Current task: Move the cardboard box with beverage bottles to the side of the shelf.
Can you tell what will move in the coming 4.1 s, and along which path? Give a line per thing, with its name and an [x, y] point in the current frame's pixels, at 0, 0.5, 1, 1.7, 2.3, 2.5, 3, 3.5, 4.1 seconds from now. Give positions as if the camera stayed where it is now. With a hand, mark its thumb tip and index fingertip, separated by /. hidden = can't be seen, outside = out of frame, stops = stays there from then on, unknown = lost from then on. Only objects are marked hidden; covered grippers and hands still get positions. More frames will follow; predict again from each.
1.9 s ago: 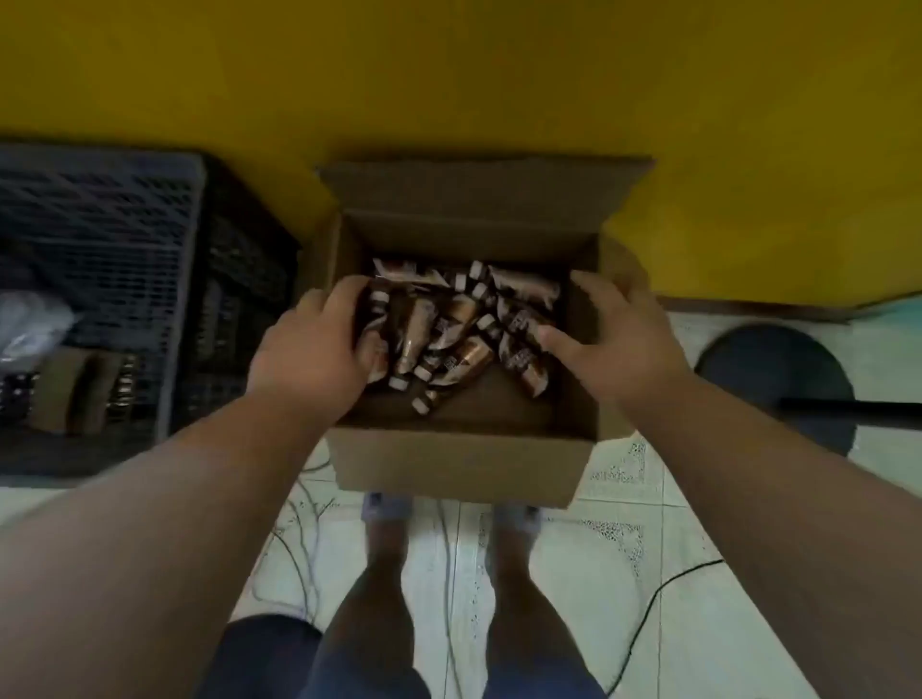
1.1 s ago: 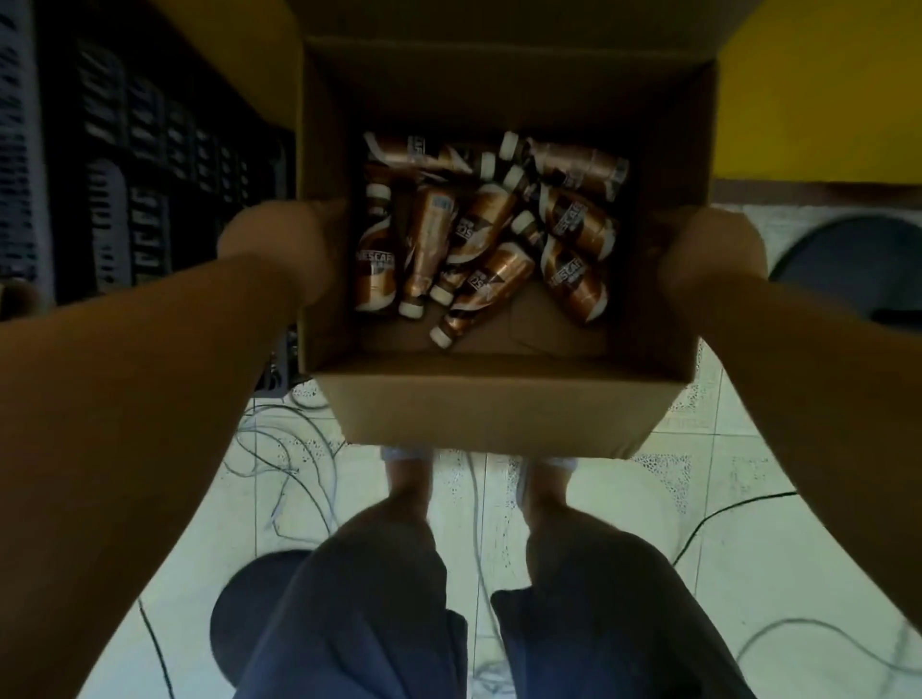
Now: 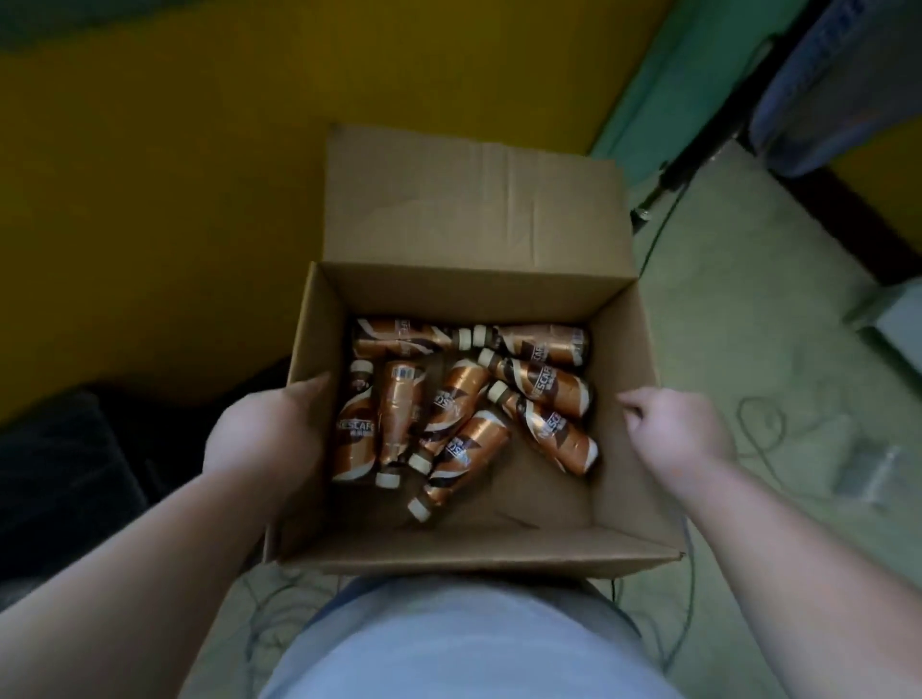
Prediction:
open cardboard box: [473, 404] [790, 497] outside outside outside outside outside outside outside
brown Nescafe bottle: [399, 418] [723, 453] outside outside outside outside outside outside outside
brown Nescafe bottle: [550, 432] [817, 584] outside outside outside outside outside outside outside
brown Nescafe bottle: [451, 408] [765, 481] outside outside outside outside outside outside outside
brown Nescafe bottle: [464, 458] [732, 532] outside outside outside outside outside outside outside
brown Nescafe bottle: [354, 428] [698, 435] outside outside outside outside outside outside outside
brown Nescafe bottle: [408, 339] [790, 400] outside outside outside outside outside outside outside
brown Nescafe bottle: [540, 383] [862, 546] outside outside outside outside outside outside outside
brown Nescafe bottle: [536, 343] [893, 508] outside outside outside outside outside outside outside
left hand: [299, 420]/[313, 359] [681, 387]/[704, 365] outside outside outside outside outside outside outside
right hand: [628, 408]/[618, 394] outside outside outside outside outside outside outside outside

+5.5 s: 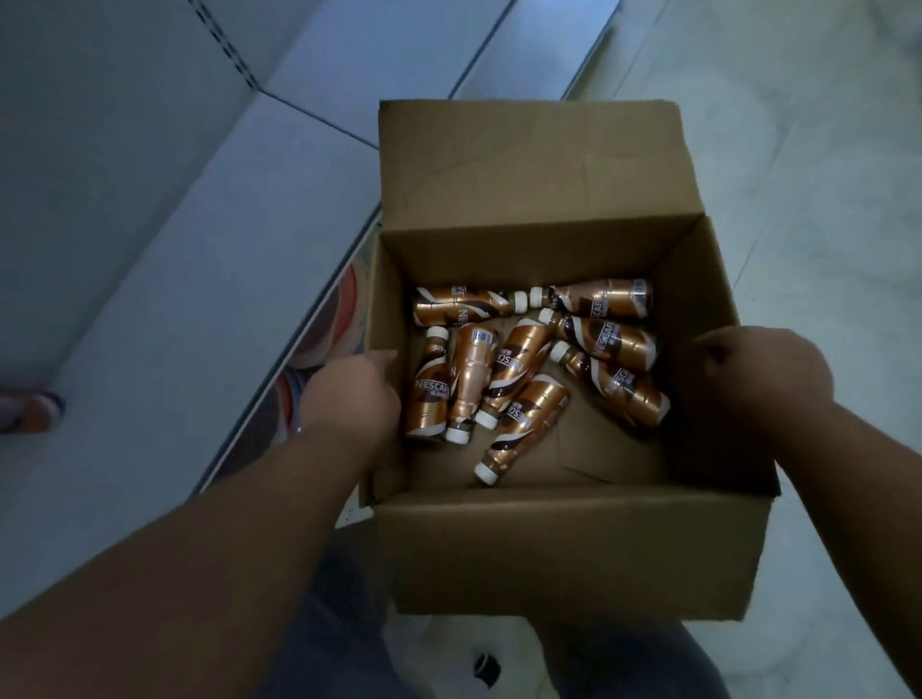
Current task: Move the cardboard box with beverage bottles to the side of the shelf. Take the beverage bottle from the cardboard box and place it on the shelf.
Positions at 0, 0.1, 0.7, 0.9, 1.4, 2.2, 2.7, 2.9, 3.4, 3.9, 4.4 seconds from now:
open cardboard box: [555, 360] [554, 375] [529, 418] [524, 417] stops
brown Nescafe bottle: [470, 378] [480, 383] [483, 421] [476, 420] [475, 407] [478, 405] [357, 438] [194, 492] outside [35, 414] [32, 378]
brown Nescafe bottle: [619, 388] [605, 401] [561, 448] [544, 453] [537, 456] [549, 431] [448, 460] [321, 469] [54, 447] [82, 365] [72, 344]
brown Nescafe bottle: [516, 365] [520, 375] [512, 409] stops
brown Nescafe bottle: [526, 424] [525, 426] [507, 452] [497, 451] stops
brown Nescafe bottle: [428, 386] [442, 390] [456, 411] [452, 408] [453, 395] stops
brown Nescafe bottle: [465, 304] [479, 319] [489, 366] stops
brown Nescafe bottle: [605, 339] [599, 357] [569, 409] [561, 416] stops
brown Nescafe bottle: [596, 298] [593, 321] [570, 380] [565, 389] stops
left hand: [379, 377]/[390, 340] [403, 380]/[411, 347] [434, 408]/[441, 388] [432, 409]/[438, 389] [468, 431]/[471, 406] [491, 404]/[474, 380] [334, 421]/[353, 400] [165, 488]/[200, 473] outside [55, 417]/[47, 410] [18, 362]/outside
right hand: [709, 353]/[695, 336] [683, 377]/[674, 360] [614, 438]/[612, 423] [599, 448]/[602, 434] [534, 440]/[541, 438] [533, 431]/[551, 416] [423, 447]/[449, 421] [291, 455]/[309, 442] [8, 452]/[29, 427] [48, 362]/[61, 348] [47, 346]/[44, 320]

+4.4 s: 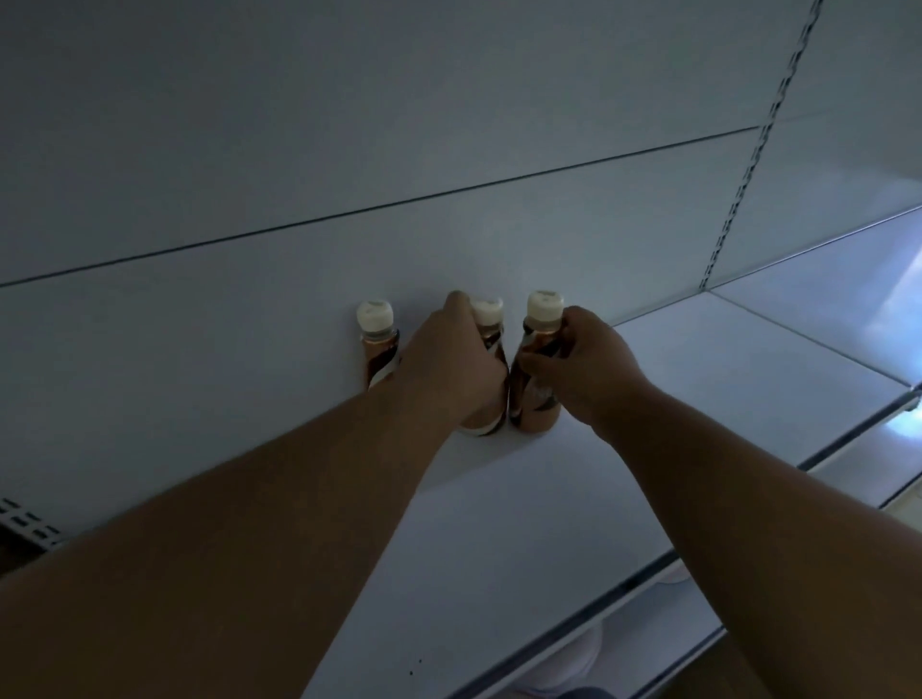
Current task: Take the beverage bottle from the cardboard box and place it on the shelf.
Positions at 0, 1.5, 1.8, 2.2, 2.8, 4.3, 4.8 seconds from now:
brown Nescafe bottle: [486, 375] hidden hidden hidden hidden [423, 335] [423, 335]
brown Nescafe bottle: [537, 368] hidden hidden hidden hidden [475, 324] [475, 324]
brown Nescafe bottle: outside outside outside outside outside [544, 335] [540, 346]
brown Nescafe bottle: outside outside outside outside outside [600, 324] [582, 321]
left hand: [499, 352]/[477, 322] outside outside outside outside [592, 259]/[572, 253] [568, 279]/[557, 273]
right hand: [522, 356]/[537, 335] outside outside outside outside [579, 304]/[590, 302] [566, 304]/[583, 300]

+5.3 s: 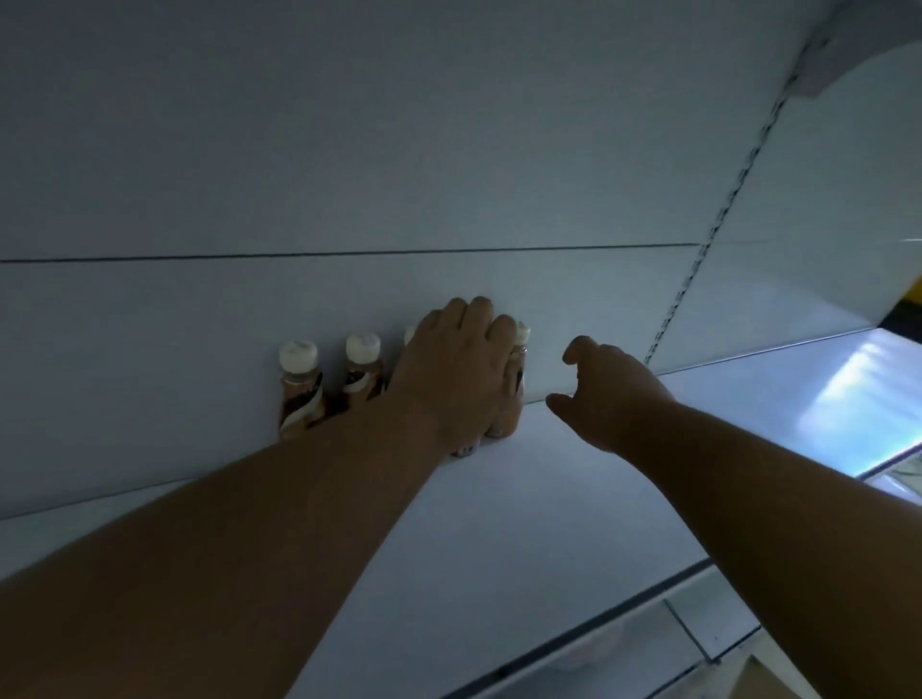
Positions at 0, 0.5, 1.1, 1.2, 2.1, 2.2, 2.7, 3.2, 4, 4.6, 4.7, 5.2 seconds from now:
brown Nescafe bottle: outside outside hidden hidden outside outside outside [616, 502] [562, 343] stops
brown Nescafe bottle: outside outside outside outside outside outside outside [715, 551] [613, 390] [603, 371] stops
left hand: [505, 361]/[491, 348] [736, 679]/[731, 645] outside outside outside outside outside [656, 464]/[640, 476] [571, 359]/[587, 329] [605, 377]/[600, 351] [650, 416]/[643, 395] outside
right hand: [546, 396]/[568, 359] [803, 666]/[819, 587] outside outside outside outside outside [705, 482]/[707, 490] [618, 353]/[639, 359] [630, 364]/[647, 340] [670, 390]/[685, 362] outside

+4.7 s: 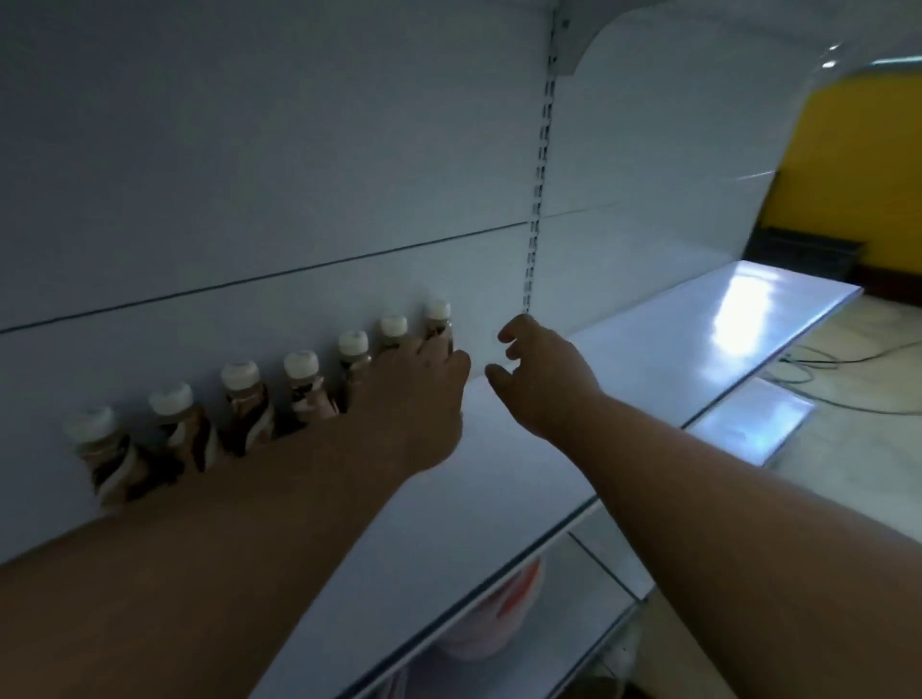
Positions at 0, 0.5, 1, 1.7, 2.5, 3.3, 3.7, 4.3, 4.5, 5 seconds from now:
brown Nescafe bottle: outside outside outside outside outside [490, 404] [487, 329] [469, 351] [472, 355] [449, 319]
brown Nescafe bottle: outside outside outside outside outside [582, 414] [529, 348] [499, 333] [499, 332] [449, 313]
left hand: [466, 395]/[460, 376] outside outside outside outside [527, 380]/[505, 375] [497, 321]/[492, 281] [470, 316]/[471, 299] [468, 313]/[471, 294] [396, 340]/[394, 308]
right hand: [487, 365]/[501, 334] outside outside outside outside [572, 357]/[574, 389] [517, 335]/[531, 337] [483, 319]/[497, 317] [491, 322]/[512, 321] [461, 305]/[465, 272]

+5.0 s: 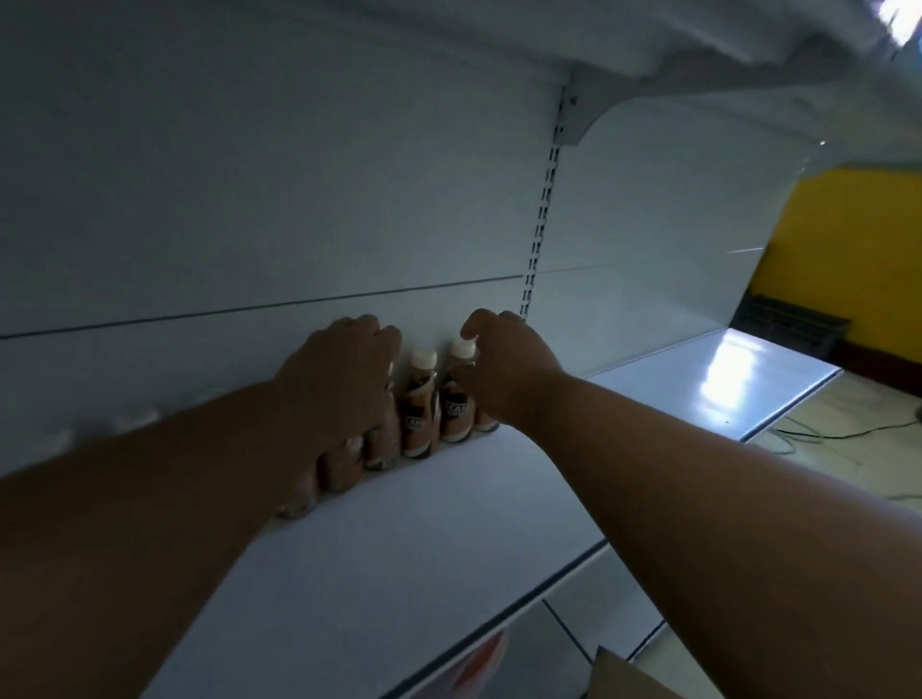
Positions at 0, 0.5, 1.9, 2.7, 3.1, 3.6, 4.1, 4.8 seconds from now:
brown Nescafe bottle: [137, 424] [137, 424] [147, 506] [161, 522] stops
brown Nescafe bottle: hidden [150, 501] [199, 486] [187, 486] [194, 478] [204, 491] stops
brown Nescafe bottle: [298, 493] [298, 493] [298, 493] [280, 462] stops
brown Nescafe bottle: [343, 458] [343, 458] [343, 458] [343, 458] [343, 458] [343, 458] [344, 438] [340, 445]
left hand: [384, 388]/[387, 355] outside [146, 430]/[157, 405] [217, 416]/[230, 370] [167, 445]/[179, 392] [214, 446]/[213, 375] [298, 417]/[298, 393] [298, 409]/[289, 384]
right hand: [454, 361]/[462, 328] [131, 450]/[146, 404] [192, 428]/[204, 400] [260, 412]/[273, 375] [215, 413]/[214, 387] [248, 399]/[236, 370] [323, 386]/[324, 368] [323, 397]/[316, 379]

